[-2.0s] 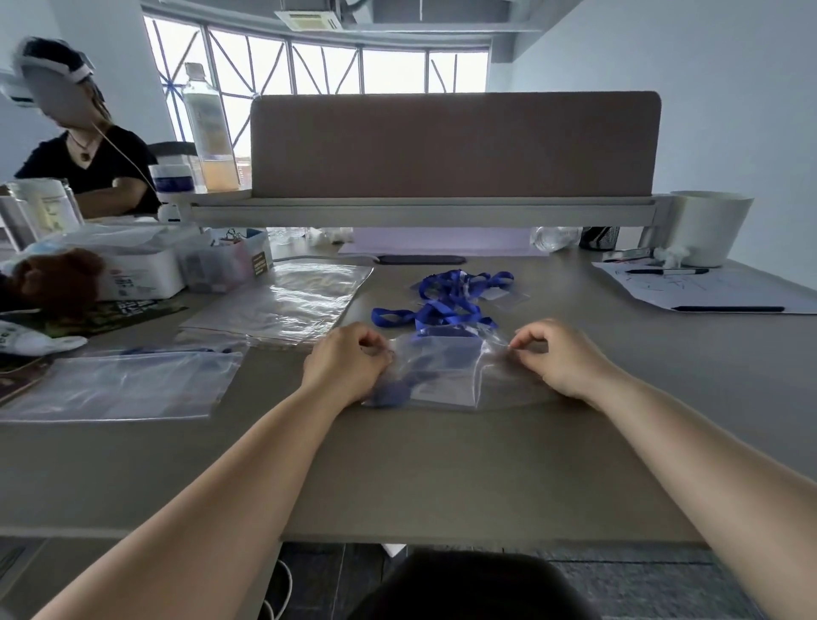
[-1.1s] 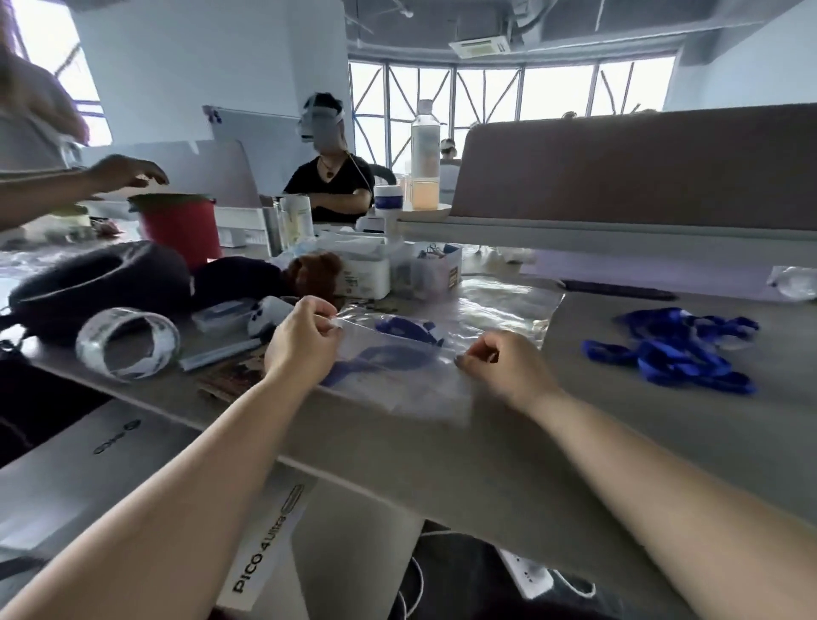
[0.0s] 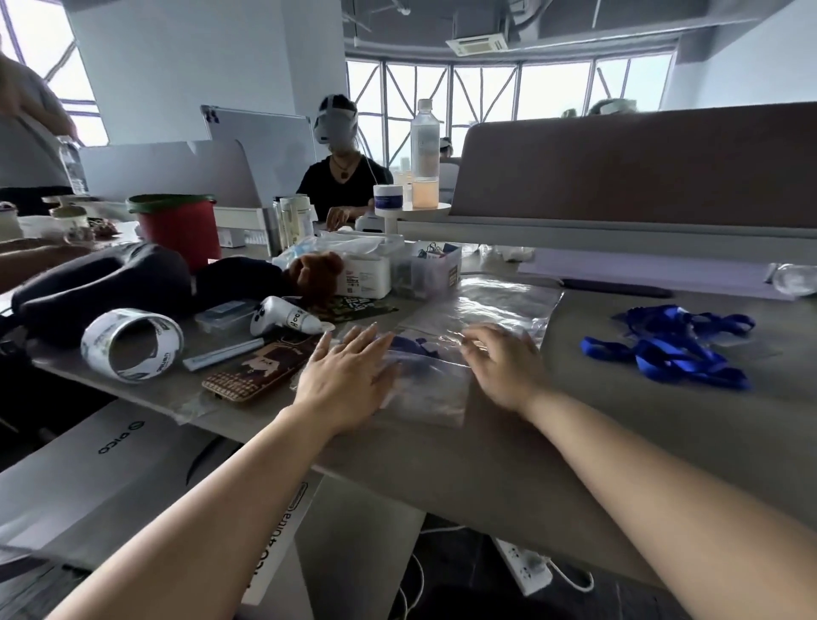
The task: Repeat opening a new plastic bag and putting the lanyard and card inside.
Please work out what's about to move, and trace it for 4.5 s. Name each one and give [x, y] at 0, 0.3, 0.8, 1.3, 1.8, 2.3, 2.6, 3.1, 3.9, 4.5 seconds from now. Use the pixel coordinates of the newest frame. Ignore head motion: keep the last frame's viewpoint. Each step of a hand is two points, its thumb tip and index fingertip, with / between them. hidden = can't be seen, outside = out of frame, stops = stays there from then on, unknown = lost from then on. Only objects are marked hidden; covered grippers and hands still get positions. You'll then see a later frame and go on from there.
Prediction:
clear zip bag: [492, 311] [494, 316] [502, 317] [658, 332] [693, 334] [688, 334] [682, 334] [683, 331] [703, 336] [671, 315]
left hand: [397, 360]/[391, 321] [445, 350]/[444, 320] [486, 350]/[486, 324] [667, 355]/[669, 362] [712, 367]/[715, 360] [741, 370]/[739, 371] [721, 366]/[721, 376] [700, 356]/[707, 364] [705, 366]/[686, 377] [592, 294]/[599, 312]
right hand: [457, 338]/[462, 324] [506, 355]/[503, 353] [549, 325]/[547, 328] [786, 357]/[778, 357] [752, 348]/[746, 373] [740, 347]/[740, 365] [732, 350]/[732, 373] [719, 360]/[728, 379] [753, 355]/[761, 383] [740, 356]/[738, 373]

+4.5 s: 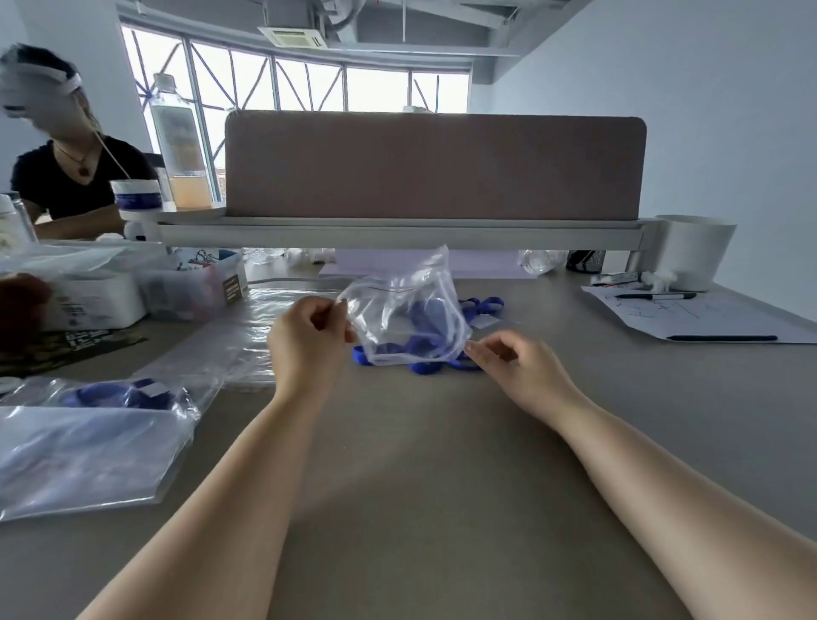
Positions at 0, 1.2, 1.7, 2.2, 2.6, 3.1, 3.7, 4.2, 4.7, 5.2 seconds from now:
clear zip bag: [403, 313] [360, 304] stops
blue lanyard: [408, 353] [470, 332] [447, 328] [429, 317] [368, 290] [443, 355] [399, 338] [415, 343] stops
bunch of blue lanyards: [457, 316] [457, 316] [457, 316] [459, 362] [478, 381] [481, 408] [490, 386] [525, 337] [559, 329] [559, 329]
left hand: [336, 300]/[347, 317] [455, 359]/[446, 324] [431, 321]/[443, 329] [420, 293]/[450, 305] [310, 262]/[334, 263] [445, 364]/[453, 346] [367, 306]/[383, 314] [387, 307]/[401, 325] [388, 305]/[398, 324] [388, 312]/[402, 322]
right hand: [466, 343]/[472, 357] [525, 318]/[519, 307] [479, 357]/[468, 329] [430, 349]/[434, 346] [486, 327]/[484, 330] [455, 337]/[446, 336] [448, 393]/[442, 370] [547, 344]/[528, 331] [452, 350]/[442, 329] [452, 355]/[449, 357]

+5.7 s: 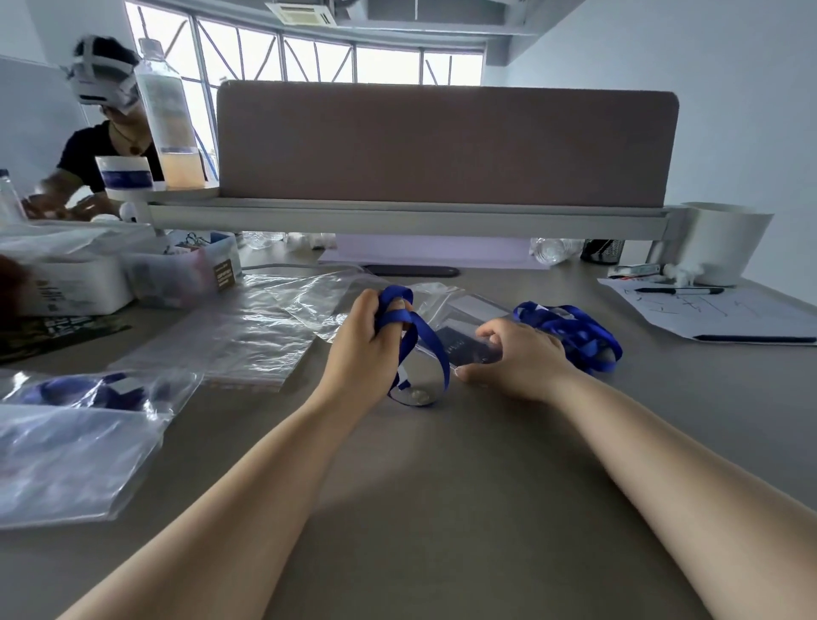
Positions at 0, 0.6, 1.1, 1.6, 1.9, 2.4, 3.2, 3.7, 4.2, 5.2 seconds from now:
blue lanyard: [415, 339] [418, 381] [415, 409] [403, 396] [445, 385] [483, 402] [478, 385] [526, 418] [522, 428] [456, 345]
dark card in clear holder: [467, 344] [481, 352] [447, 344] [413, 308] [435, 330] [497, 379] [453, 351] [461, 356] [454, 354] [446, 348]
left hand: [394, 300]/[406, 304] [416, 337]/[422, 338] [411, 336]/[405, 331] [383, 306]/[377, 308] [401, 328]/[403, 314] [491, 343]/[467, 345] [425, 348]/[416, 295] [444, 316]/[445, 322] [457, 365]/[425, 325] [431, 342]/[418, 311]
right hand: [455, 365]/[474, 325] [484, 389]/[487, 313] [477, 378]/[473, 309] [444, 396]/[448, 393] [479, 327]/[471, 334] [472, 319]/[467, 324] [484, 338]/[484, 350] [497, 334]/[494, 340] [482, 313]/[482, 333] [471, 311]/[477, 311]

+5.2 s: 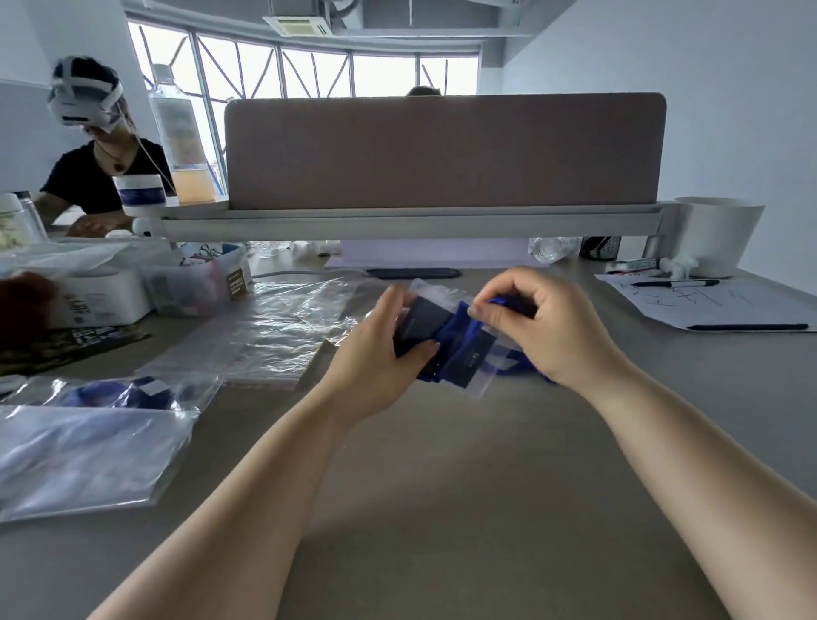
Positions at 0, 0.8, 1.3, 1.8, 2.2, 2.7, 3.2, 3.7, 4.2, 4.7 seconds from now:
clear zip bag: [368, 304] [368, 304] [368, 304] [368, 304] [408, 311] [462, 314] [456, 318] [442, 331] [442, 325] [459, 217]
blue lanyard: [457, 340] [390, 298] [446, 347] [459, 351] [474, 356] [483, 340] [454, 338] [448, 346] [439, 331] [440, 298]
dark card in clear holder: [447, 340] [384, 302] [441, 344] [459, 348] [475, 355] [488, 348] [459, 346] [451, 354] [439, 336] [430, 326]
left hand: [434, 338]/[422, 310] [376, 303]/[352, 291] [433, 349]/[421, 315] [422, 320]/[405, 304] [402, 347]/[408, 322] [426, 345]/[458, 315] [425, 338]/[436, 306] [423, 387]/[433, 347] [375, 331]/[383, 332] [337, 69]/[346, 68]
right hand: [469, 308]/[476, 308] [460, 344]/[458, 345] [458, 347]/[460, 340] [471, 340]/[473, 312] [487, 345]/[491, 323] [495, 335]/[508, 323] [487, 335]/[486, 322] [514, 344]/[496, 332] [516, 316]/[511, 317] [575, 74]/[573, 80]

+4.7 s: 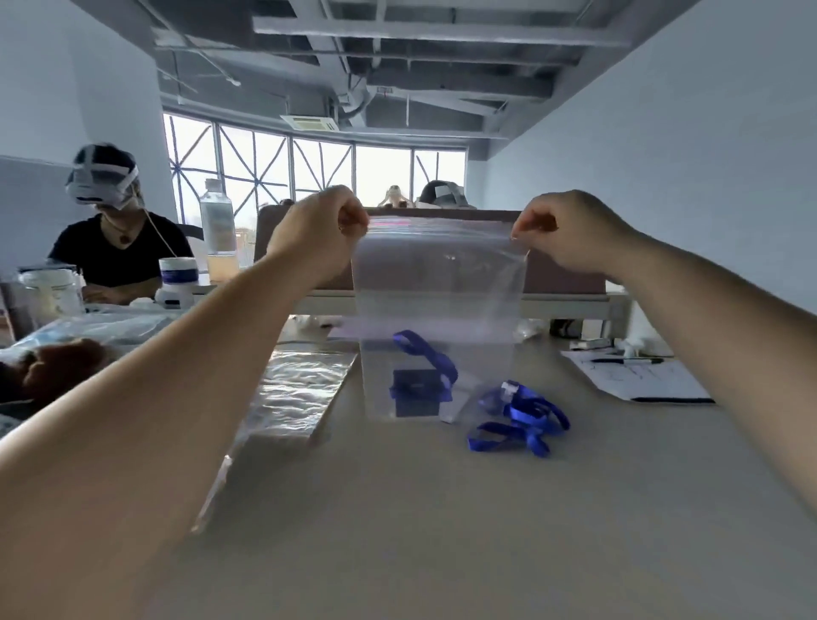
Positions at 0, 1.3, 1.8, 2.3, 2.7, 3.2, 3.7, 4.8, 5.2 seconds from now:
clear zip bag: [439, 320] [438, 403] [435, 444] [425, 435] [426, 434] [432, 441] [432, 441] [432, 441] [421, 429]
blue lanyard: [428, 368] [428, 381] [424, 388] stops
left hand: [362, 221]/[368, 222] [365, 416]/[371, 416] [379, 454]/[384, 437] [408, 470]/[409, 444] [416, 421]/[413, 424] [417, 382]/[411, 357] [419, 399]/[411, 375] [415, 371]/[410, 360] [422, 488]/[417, 450]
right hand: [513, 232]/[512, 234] [508, 420]/[508, 418] [491, 442]/[484, 430] [453, 471]/[456, 445] [438, 422]/[441, 415] [435, 379]/[443, 356] [432, 403]/[440, 376] [446, 379]/[442, 365] [445, 481]/[434, 447]

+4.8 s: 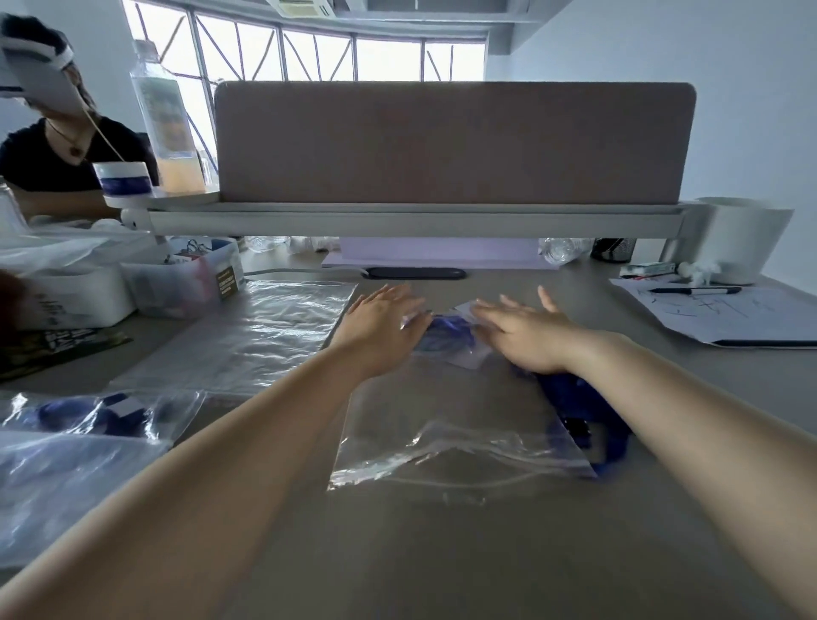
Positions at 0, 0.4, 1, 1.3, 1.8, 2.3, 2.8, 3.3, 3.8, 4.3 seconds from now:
clear zip bag: [453, 403] [440, 395] [443, 391] [435, 387] [439, 382] [437, 383] [436, 383] [435, 390] [446, 390] [446, 386]
left hand: [430, 310]/[422, 294] [444, 498]/[434, 426] [400, 438]/[398, 437] [388, 424]/[387, 431] [387, 424]/[387, 424] [388, 426]/[391, 426] [384, 426]/[390, 427] [373, 427]/[373, 431] [361, 422]/[359, 426] [346, 411]/[340, 415]
right hand: [473, 321]/[465, 301] [479, 483]/[459, 424] [449, 501]/[459, 397] [444, 431]/[449, 430] [416, 427]/[418, 425] [409, 428]/[410, 424] [397, 429]/[396, 427] [447, 433]/[448, 434] [548, 446]/[552, 452] [560, 437]/[567, 446]

